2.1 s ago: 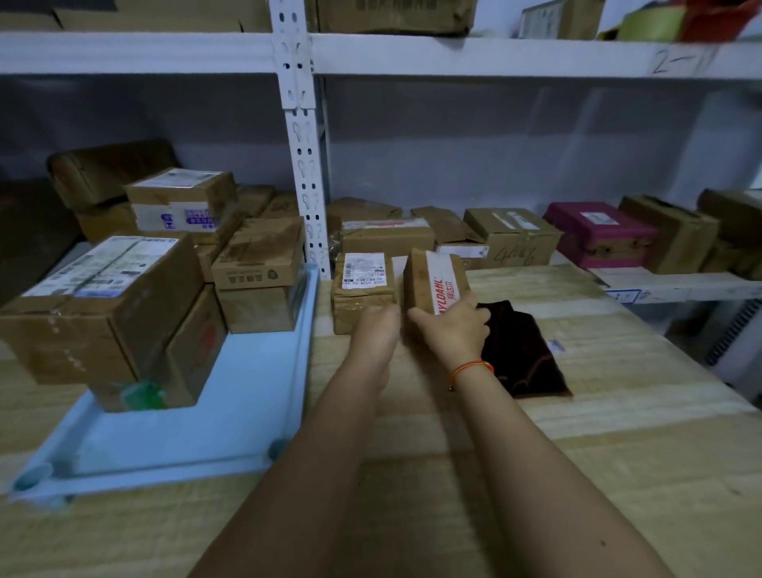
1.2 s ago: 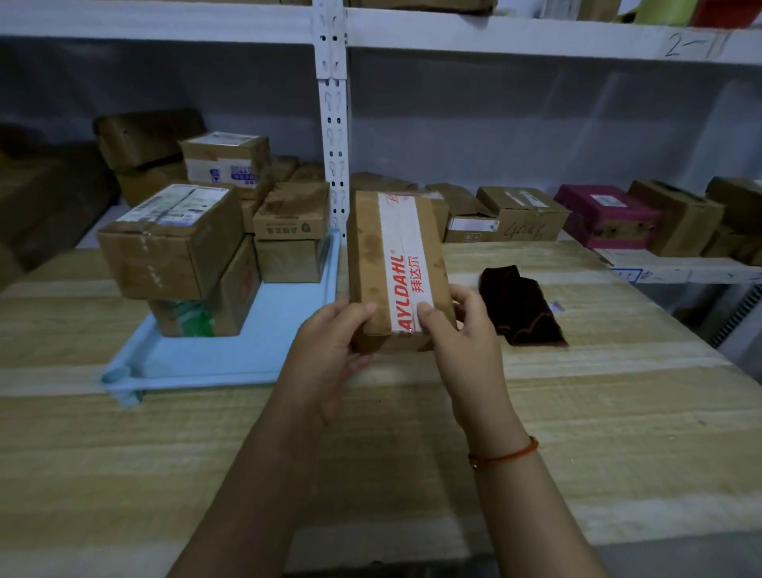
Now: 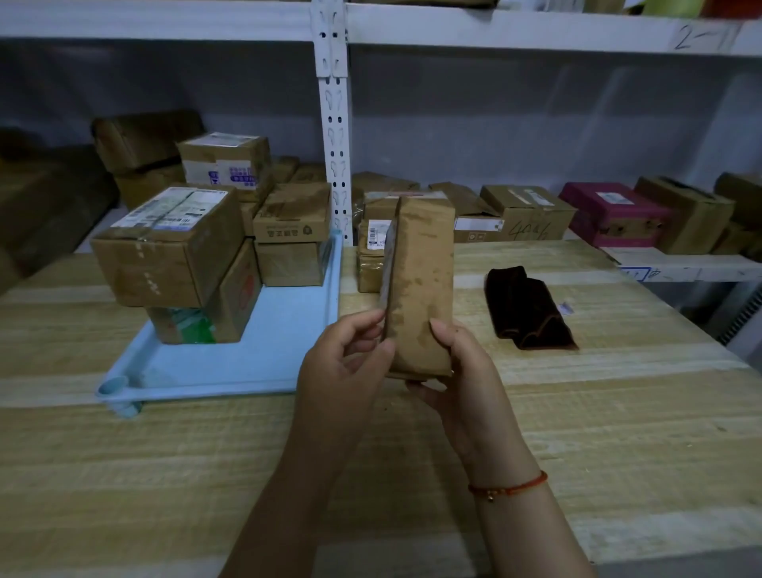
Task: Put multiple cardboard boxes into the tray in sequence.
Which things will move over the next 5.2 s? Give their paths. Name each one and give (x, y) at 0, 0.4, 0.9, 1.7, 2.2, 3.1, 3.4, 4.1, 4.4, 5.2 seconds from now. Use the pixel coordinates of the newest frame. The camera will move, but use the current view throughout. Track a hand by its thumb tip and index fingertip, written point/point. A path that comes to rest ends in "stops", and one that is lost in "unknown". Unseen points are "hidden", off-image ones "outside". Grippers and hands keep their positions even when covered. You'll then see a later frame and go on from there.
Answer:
cardboard box with red-lettered white tape: (419, 286) (419, 290) (431, 295) (425, 300) (421, 303) (390, 292) (380, 292) (378, 301) (381, 300) (386, 312)
left hand: (388, 342)/(390, 309) (356, 326)/(376, 312) (362, 328)/(383, 314) (376, 333)/(393, 312) (347, 321)/(368, 308) (388, 325)/(371, 304) (362, 327)/(352, 303) (360, 335)/(343, 300) (376, 338)/(355, 301) (356, 323)/(351, 299)
right hand: (429, 321)/(414, 309) (463, 316)/(409, 315) (465, 313)/(395, 316) unknown

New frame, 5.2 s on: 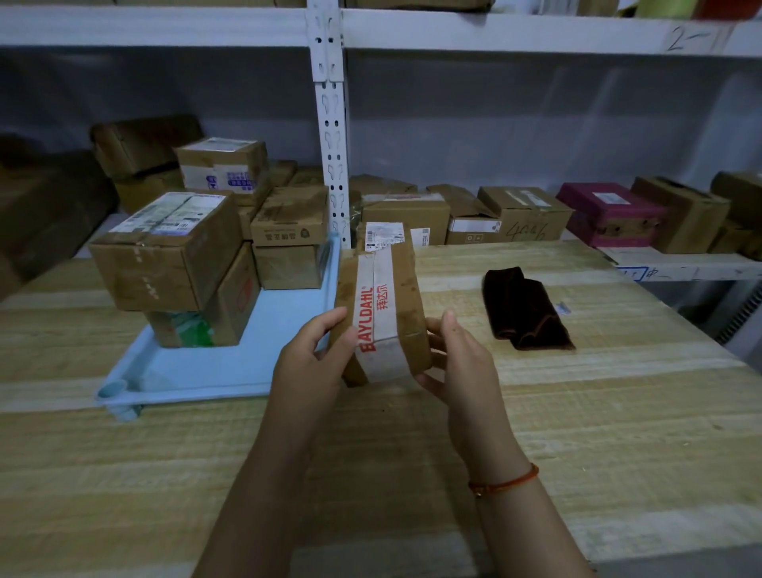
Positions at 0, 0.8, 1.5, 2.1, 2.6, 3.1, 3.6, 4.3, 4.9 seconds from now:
cardboard box with red-lettered white tape: (382, 313) (362, 234) (287, 178) (287, 187) stops
clear-taped cardboard box with white shipping label: (381, 237) (381, 237) (381, 237) (381, 237) (384, 249) (401, 240) (425, 264) (403, 286) (393, 273)
left hand: (353, 325)/(348, 302) (327, 283)/(311, 256) (305, 230)/(283, 215) (314, 243)/(317, 239) (362, 254)/(361, 255) (381, 222)/(378, 236) (390, 275)/(376, 289) (395, 319)/(349, 297) (428, 314)/(350, 275)
right hand: (443, 310)/(408, 330) (403, 243)/(390, 255) (303, 158)/(309, 178) (361, 177)/(356, 197) (406, 240)/(407, 261) (421, 240)/(427, 256) (441, 286)/(454, 283) (432, 321)/(463, 305) (376, 342)/(430, 306)

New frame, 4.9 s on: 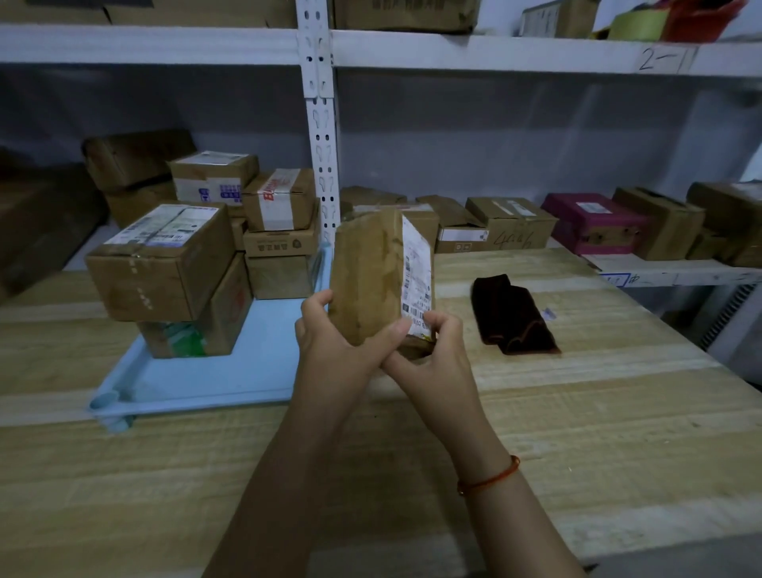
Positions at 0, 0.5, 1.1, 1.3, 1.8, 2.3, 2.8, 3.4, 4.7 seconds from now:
clear-taped cardboard box with white shipping label: (382, 281) (391, 310) (420, 296) (434, 300) (421, 310) (417, 318) (425, 318) (398, 338) (376, 326)
left hand: (416, 320)/(341, 283) (371, 319)/(378, 299) (360, 314)/(360, 290) (359, 318)/(360, 294) (395, 309)/(381, 293) (393, 338)/(360, 306) (350, 329)/(371, 314) (386, 333)/(367, 317) (400, 362)/(328, 294)
right hand: (367, 348)/(419, 312) (423, 315)/(414, 327) (463, 321)/(407, 321) (480, 318)/(413, 320) (471, 325)/(424, 320) (438, 347)/(437, 320) (446, 326)/(442, 305) (437, 345)/(442, 318) (429, 332)/(437, 283)

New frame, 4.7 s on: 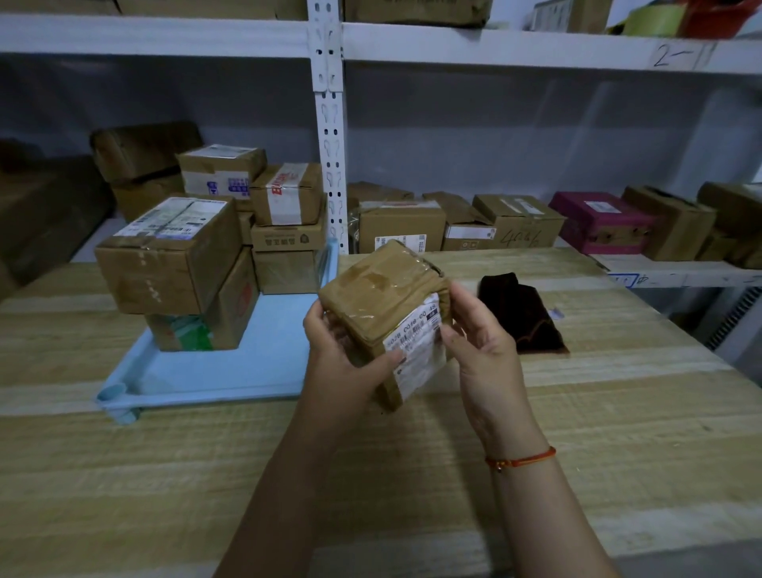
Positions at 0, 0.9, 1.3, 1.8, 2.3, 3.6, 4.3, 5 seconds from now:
clear-taped cardboard box with white shipping label: (387, 322) (378, 328) (369, 306) (233, 154) (124, 155) (158, 171) (166, 170) (315, 257)
left hand: (409, 358)/(337, 289) (326, 287)/(357, 308) (323, 298)/(337, 298) (216, 155)/(205, 153) (71, 128)/(104, 165) (298, 179)/(293, 168) (80, 117)/(55, 149) (257, 223)/(274, 257)
right hand: (438, 329)/(447, 280) (412, 337)/(403, 318) (412, 295)/(399, 304) (315, 147)/(298, 173) (202, 122)/(198, 169) (399, 218)/(362, 242) (237, 157)/(228, 172) (384, 228)/(365, 270)

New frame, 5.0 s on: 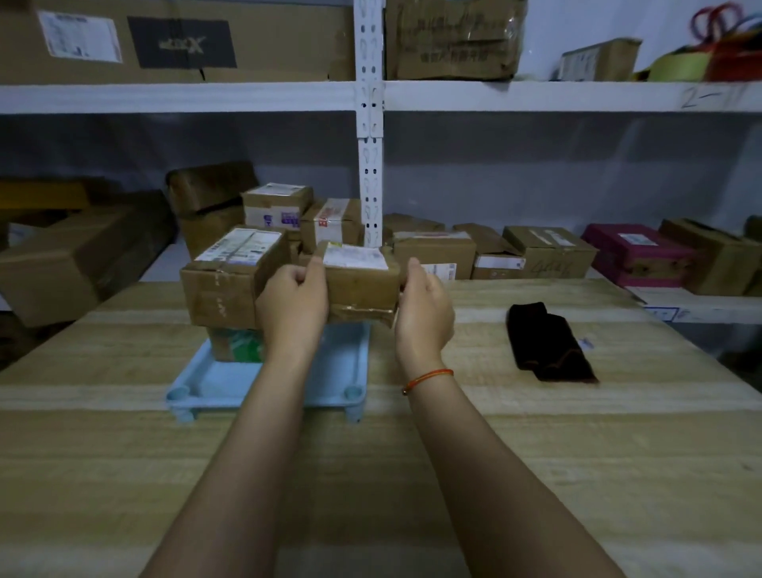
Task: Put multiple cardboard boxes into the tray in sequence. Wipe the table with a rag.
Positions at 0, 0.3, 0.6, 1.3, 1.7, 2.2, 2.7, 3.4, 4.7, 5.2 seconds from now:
clear-taped cardboard box with white shipping label: (357, 281) (322, 316) (315, 323) stops
dark brown rag: (548, 343) (548, 343) (548, 343) (548, 343) (548, 343) (544, 337) (530, 332) (460, 289) (418, 350) (413, 399)
left hand: (310, 252)/(322, 280) (281, 314)/(290, 322) (289, 337)/(281, 334) (306, 339)/(304, 330) (422, 302)/(418, 294) (461, 306)/(457, 300) (432, 312)/(428, 306) (413, 308)/(411, 297) (391, 309)/(390, 305) (385, 332)/(390, 321)
right hand: (418, 258)/(400, 294) (359, 304)/(361, 325) (345, 322)/(348, 334) (356, 328)/(352, 335) (478, 314)/(471, 317) (514, 323)/(550, 308) (504, 323)/(520, 311) (437, 284)/(448, 275) (392, 351)/(374, 345) (413, 409)/(386, 395)

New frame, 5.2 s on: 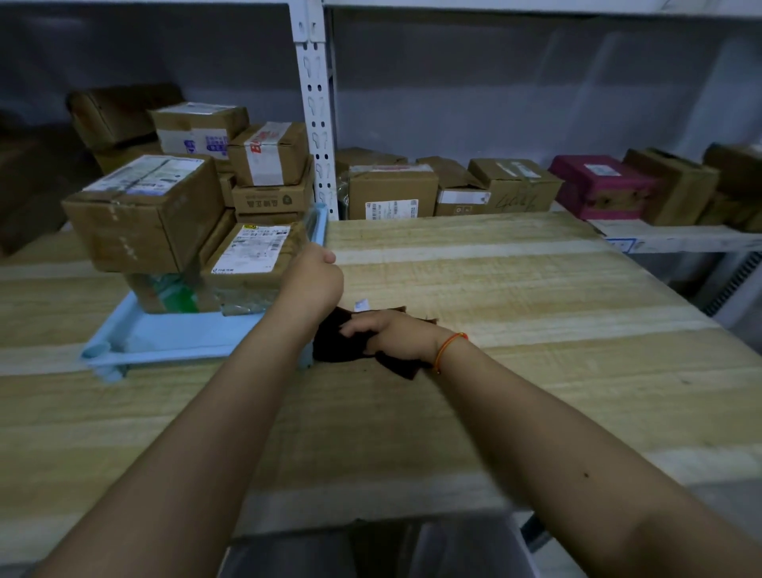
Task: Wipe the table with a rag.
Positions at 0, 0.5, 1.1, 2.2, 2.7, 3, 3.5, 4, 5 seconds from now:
dark brown rag: (369, 340) (376, 403) (326, 450) (617, 359) (457, 351) (387, 356) (417, 303) (411, 281) (411, 303)
left hand: (331, 271)/(337, 258) (339, 277)/(350, 269) (344, 268)/(357, 262) (373, 292)/(373, 280) (377, 273)/(373, 267) (372, 259)/(372, 251) (388, 268)/(390, 254) (369, 215)/(384, 215) (398, 208)/(414, 241)
right hand: (369, 350)/(341, 338) (385, 408)/(353, 392) (263, 445)/(273, 432) (623, 357)/(632, 331) (428, 354)/(432, 322) (384, 327)/(369, 303) (437, 278)/(422, 263) (466, 232)/(465, 230) (481, 219)/(472, 237)

